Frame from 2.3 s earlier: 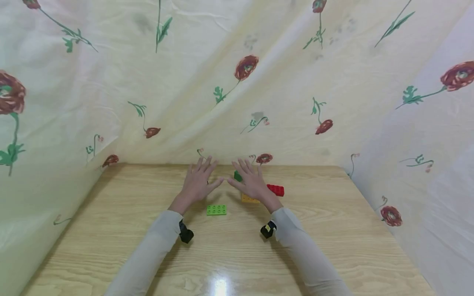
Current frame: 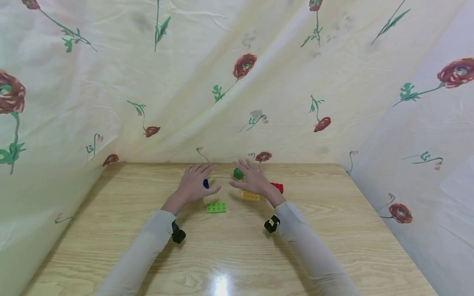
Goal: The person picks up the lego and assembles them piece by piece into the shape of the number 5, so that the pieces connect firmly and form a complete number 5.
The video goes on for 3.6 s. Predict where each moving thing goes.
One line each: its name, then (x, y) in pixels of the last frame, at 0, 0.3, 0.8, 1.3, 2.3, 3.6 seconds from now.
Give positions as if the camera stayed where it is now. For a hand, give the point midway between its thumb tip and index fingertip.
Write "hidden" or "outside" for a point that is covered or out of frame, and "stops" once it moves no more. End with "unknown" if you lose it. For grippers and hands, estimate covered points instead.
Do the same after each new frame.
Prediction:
left hand: (226, 175) (227, 179) (226, 190) (225, 202) (222, 210) (221, 211)

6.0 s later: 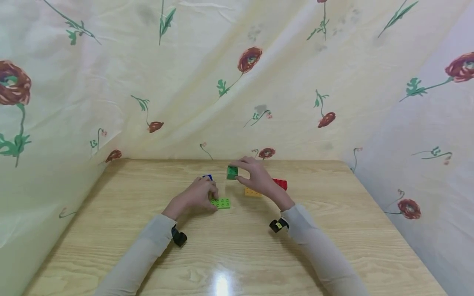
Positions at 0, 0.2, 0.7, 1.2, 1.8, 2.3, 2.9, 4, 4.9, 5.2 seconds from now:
dark green square lego brick: (233, 173) (231, 176) (229, 181) (228, 189) (226, 193) (225, 196) stops
right hand: (240, 172) (238, 176) (237, 181) (235, 188) (233, 194) (232, 196) stops

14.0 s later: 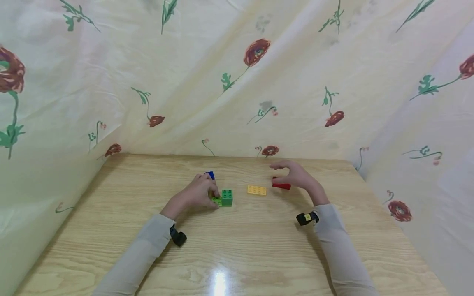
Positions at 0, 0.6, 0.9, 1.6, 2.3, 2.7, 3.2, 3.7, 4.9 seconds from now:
red rectangular lego brick: (281, 183) (281, 183) (281, 183) (281, 183) (279, 182) (275, 178) (269, 175) (259, 174) (240, 173)
right hand: (279, 173) (289, 179) (290, 181) (291, 185) (290, 184) (287, 180) (280, 177) (271, 175) (254, 173)

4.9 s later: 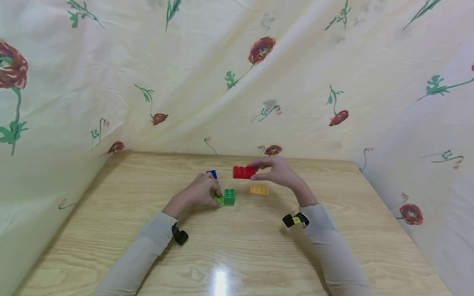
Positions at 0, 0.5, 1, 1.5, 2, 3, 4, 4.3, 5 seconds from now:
red rectangular lego brick: (244, 172) (234, 178) (229, 185) (226, 188) (226, 189) (226, 190) stops
right hand: (257, 173) (247, 178) (242, 184) (239, 187) (239, 188) (240, 190) stops

